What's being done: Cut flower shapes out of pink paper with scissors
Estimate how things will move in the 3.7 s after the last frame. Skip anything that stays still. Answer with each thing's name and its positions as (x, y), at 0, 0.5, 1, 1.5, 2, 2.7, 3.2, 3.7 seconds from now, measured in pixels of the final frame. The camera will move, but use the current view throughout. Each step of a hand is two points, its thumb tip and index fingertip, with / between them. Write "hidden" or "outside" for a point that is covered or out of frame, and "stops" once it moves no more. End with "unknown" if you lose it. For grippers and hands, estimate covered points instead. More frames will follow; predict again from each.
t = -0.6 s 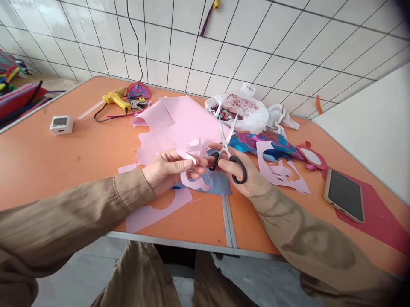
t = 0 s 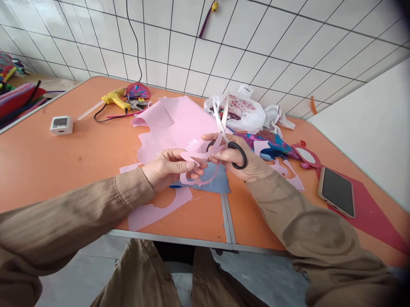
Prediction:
black-handled scissors: (225, 140) (214, 129) (210, 134) (232, 117) (228, 163) (217, 161) (209, 173) (233, 161)
pink paper cutout piece: (200, 159) (197, 155) (199, 162) (198, 161) (190, 149) stops
left hand: (200, 164)/(199, 162) (199, 166)/(185, 171) (199, 166)/(189, 165) (200, 167)/(192, 168) (191, 150)/(183, 147) (197, 157)/(193, 157) (198, 157)/(190, 156) (195, 158)/(190, 154)
right hand: (212, 155)/(206, 143) (206, 148)/(197, 134) (202, 147)/(195, 136) (209, 129)/(212, 116) (234, 180)/(202, 163) (208, 166)/(200, 165) (200, 185)/(193, 181) (211, 168)/(210, 157)

